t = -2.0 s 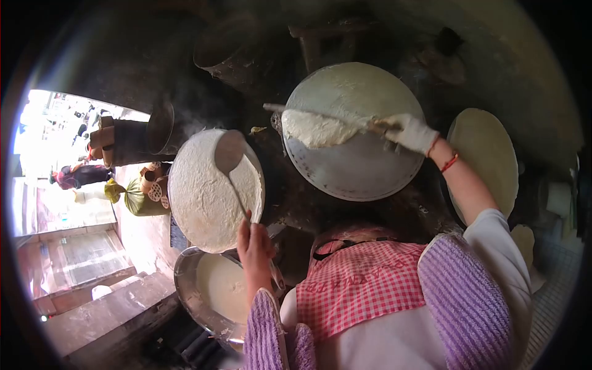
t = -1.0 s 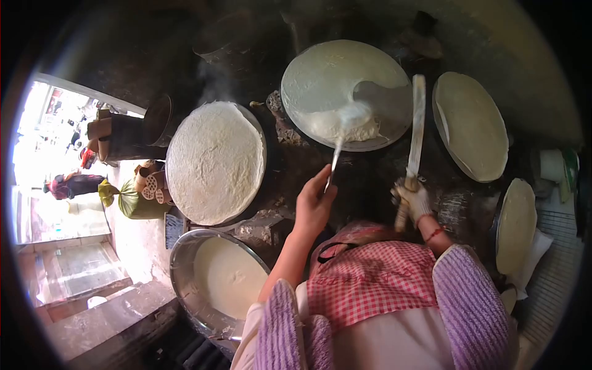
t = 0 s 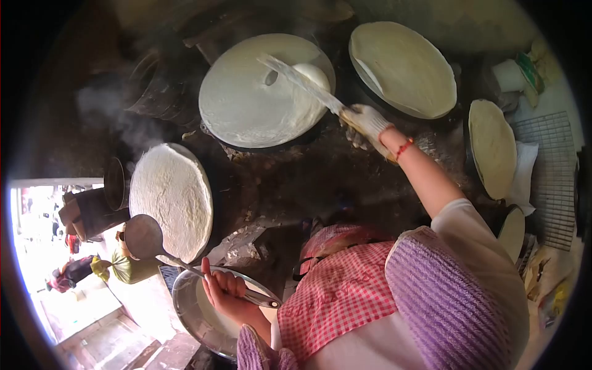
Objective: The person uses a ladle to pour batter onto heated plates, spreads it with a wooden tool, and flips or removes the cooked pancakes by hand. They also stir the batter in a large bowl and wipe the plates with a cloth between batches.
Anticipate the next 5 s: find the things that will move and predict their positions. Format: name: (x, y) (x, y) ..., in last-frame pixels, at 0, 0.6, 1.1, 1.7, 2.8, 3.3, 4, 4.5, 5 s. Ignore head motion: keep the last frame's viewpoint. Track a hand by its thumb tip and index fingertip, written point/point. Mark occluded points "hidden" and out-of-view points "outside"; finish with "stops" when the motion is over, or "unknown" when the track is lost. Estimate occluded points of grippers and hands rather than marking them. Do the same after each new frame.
metal ladle: (185, 265) (219, 190) (250, 125) (295, 129) (194, 337) (219, 355) (216, 351) (209, 345) (206, 336)
long flat wooden spreader: (324, 97) (326, 86) (331, 86) (346, 107) (242, 202) (204, 204) (188, 231) (206, 183) (195, 136)
left hand: (205, 277)/(204, 258) (244, 212)/(244, 196) (265, 143)/(268, 135) (309, 135)/(310, 130) (206, 349)/(205, 333) (232, 365)/(229, 355) (229, 362)/(226, 351) (221, 355)/(218, 344) (219, 351)/(216, 335)
right hand: (340, 110)/(342, 121) (340, 99)/(339, 112) (351, 104)/(344, 98) (361, 126)/(355, 120) (278, 217)/(272, 209) (221, 215)/(230, 216) (207, 239)/(215, 233) (226, 198)/(235, 202) (206, 143)/(211, 143)

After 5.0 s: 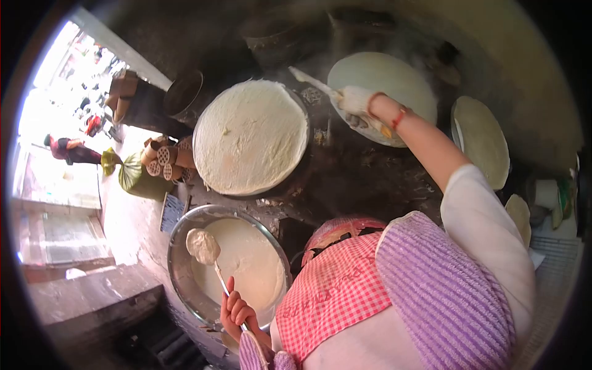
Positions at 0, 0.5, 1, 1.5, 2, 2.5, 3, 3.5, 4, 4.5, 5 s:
metal ladle: (219, 275) (227, 267) (228, 257) (212, 288) (187, 322) (213, 299) (203, 309) (190, 284) (221, 132) (224, 147) (201, 178)
long flat wooden spreader: (333, 94) (341, 101) (359, 112) (257, 159) (324, 136) (251, 159) (179, 185) (273, 155) (292, 116) (264, 113) (271, 146)
left hand: (222, 296)/(233, 278) (227, 290)/(239, 271) (227, 282)/(240, 261) (219, 308)/(224, 290) (201, 336)/(204, 320) (216, 319)/(222, 305) (210, 330)/(213, 316) (196, 305)/(204, 290) (217, 136)/(229, 123) (229, 145)/(238, 143) (198, 182)/(208, 168)
right hand: (340, 106)/(340, 109) (352, 114)/(350, 117) (382, 128)/(373, 127) (283, 175)/(273, 161) (345, 171)/(346, 158) (282, 203)/(277, 197) (196, 204)/(192, 197) (304, 187)/(301, 172) (318, 136)/(316, 131) (284, 125)/(281, 116) (305, 157)/(298, 147)

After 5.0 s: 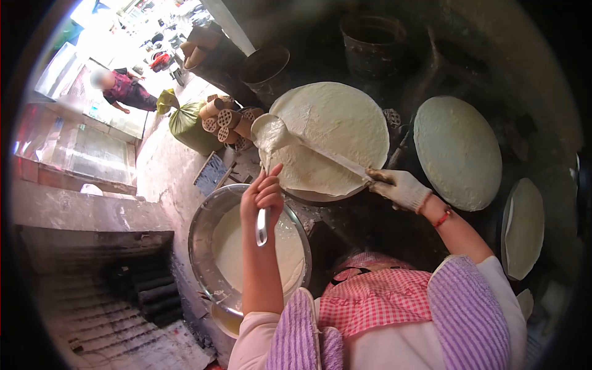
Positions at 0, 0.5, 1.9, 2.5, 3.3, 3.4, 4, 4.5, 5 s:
metal ladle: (266, 169) (212, 248) (315, 244) (522, 271) (521, 277) (520, 281) (535, 258) (518, 253) (490, 319)
long flat wooden spreader: (347, 164) (345, 167) (449, 274) (471, 365) (503, 366) (507, 361) (515, 343) hidden hidden
large browned pancake: (525, 302) (525, 302) (525, 302) (525, 302) (525, 302) (525, 302) (511, 321) (526, 337) outside
left hand: (261, 172)/(277, 163) (208, 263)/(222, 252) (286, 268)/(293, 265) (507, 281)/(509, 281) (516, 277)/(511, 285) (518, 280)/(513, 291) (530, 269)/(526, 266) (516, 251)/(512, 262) (492, 309)/(484, 324)
right hand: (376, 190)/(372, 175) (369, 197)/(367, 180) (424, 304)/(429, 295) (454, 359)/(454, 361) (501, 358)/(501, 356) (507, 353)/(508, 352) (508, 342)/(510, 339) (521, 360)/(522, 358) outside

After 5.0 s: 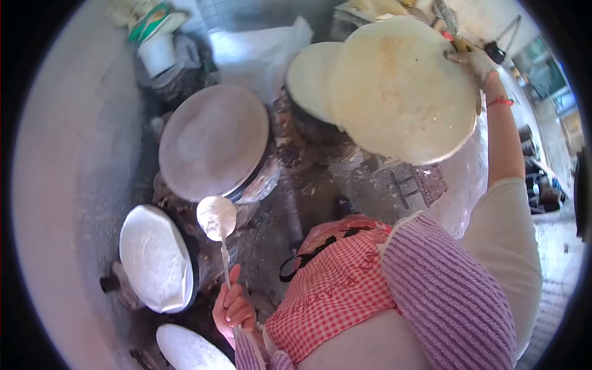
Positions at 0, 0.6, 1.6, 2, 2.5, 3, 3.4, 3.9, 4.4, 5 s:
metal ladle: (226, 259) (281, 225) (202, 132) (185, 143) (147, 223) (111, 201) (105, 198) (101, 137) outside (175, 259)
long flat wooden spreader: (456, 37) (452, 72) (273, 111) (250, 122) (237, 121) (208, 137) (198, 145) (199, 134) (240, 104) (224, 122)
large browned pancake: (404, 90) (481, 80) (438, 87) stops
left hand: (221, 287)/(238, 268) (253, 273)/(303, 238) (201, 134)/(216, 130) (189, 139)/(193, 141) (160, 234)/(161, 222) (167, 303)/(130, 236) outside/(118, 226) (196, 307)/(115, 159) (216, 363)/(215, 361) (213, 270)/(202, 265)
right hand: (450, 48)/(446, 41) (484, 100)/(480, 86) (311, 146)/(302, 129) (273, 152)/(270, 140) (254, 143)/(254, 133) (216, 156)/(220, 148) (206, 152)/(208, 147) (220, 139)/(223, 135) (246, 115)/(243, 110) (234, 127)/(228, 120)

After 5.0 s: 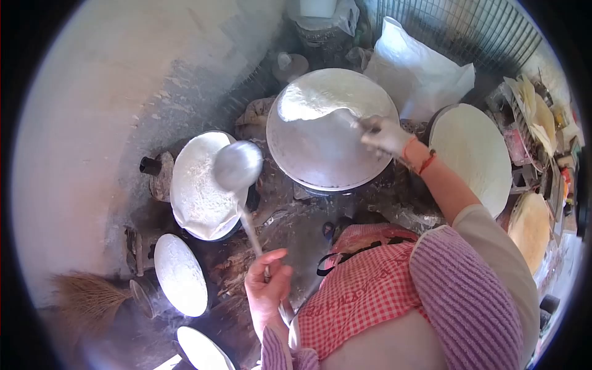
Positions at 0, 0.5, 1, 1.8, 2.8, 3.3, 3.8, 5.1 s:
metal ladle: (250, 229) (404, 154) (352, 143) (414, 177) (216, 216) (282, 212) (225, 232) (236, 285)
long flat wooden spreader: (363, 127) (348, 125) (348, 94) (323, 111) (350, 140) (355, 178) (334, 180) (395, 151)
left hand: (278, 262)/(271, 252) (403, 246)/(413, 226) (363, 263)/(375, 248) (362, 307)/(393, 256) (231, 244)/(229, 230) (289, 246)/(277, 226) (244, 261)/(244, 242) (252, 302)/(254, 290)
right hand: (370, 139)/(366, 126) (379, 138)/(368, 128) (373, 114)/(366, 104) (360, 123)/(354, 114) (388, 140)/(376, 133) (383, 193)/(380, 186) (331, 207)/(334, 198) (397, 156)/(394, 165)

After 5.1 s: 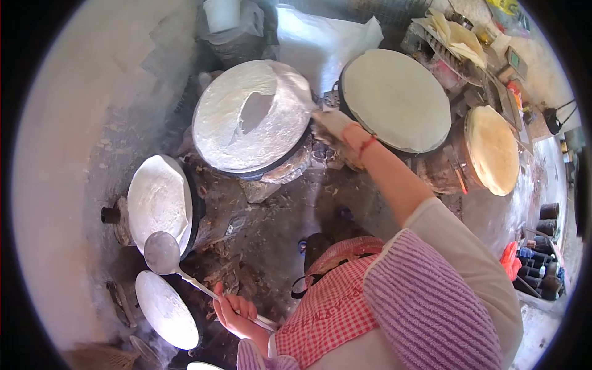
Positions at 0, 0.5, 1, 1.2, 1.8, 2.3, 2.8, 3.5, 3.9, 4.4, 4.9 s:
metal ladle: (196, 284) (193, 294) (190, 319) (209, 313) (221, 198) (240, 177) (230, 196) (186, 331) (195, 359) (183, 354) (182, 353)
long flat wooden spreader: (310, 109) (280, 128) (276, 117) (296, 114) (276, 142) (272, 150) (314, 136) (249, 192) (186, 182) (143, 134) (123, 169)
left hand: (217, 298)/(216, 285) (217, 303)/(215, 294) (211, 324)/(209, 315) (229, 316)/(226, 307) (228, 201)/(234, 196) (242, 170)/(247, 175) (228, 206)/(235, 189) (194, 344)/(195, 331) (206, 368)/(200, 358) (194, 366)/(187, 351) (192, 365)/(184, 349)
right hand: (312, 113)/(314, 123) (297, 150)/(299, 134) (299, 131)/(285, 119) (299, 119)/(297, 115) (314, 161)/(314, 153) (288, 162)/(281, 156) (318, 142)/(312, 132) (277, 212)/(274, 195) (200, 213)/(203, 207) (147, 150)/(149, 147) (132, 176)/(128, 169)

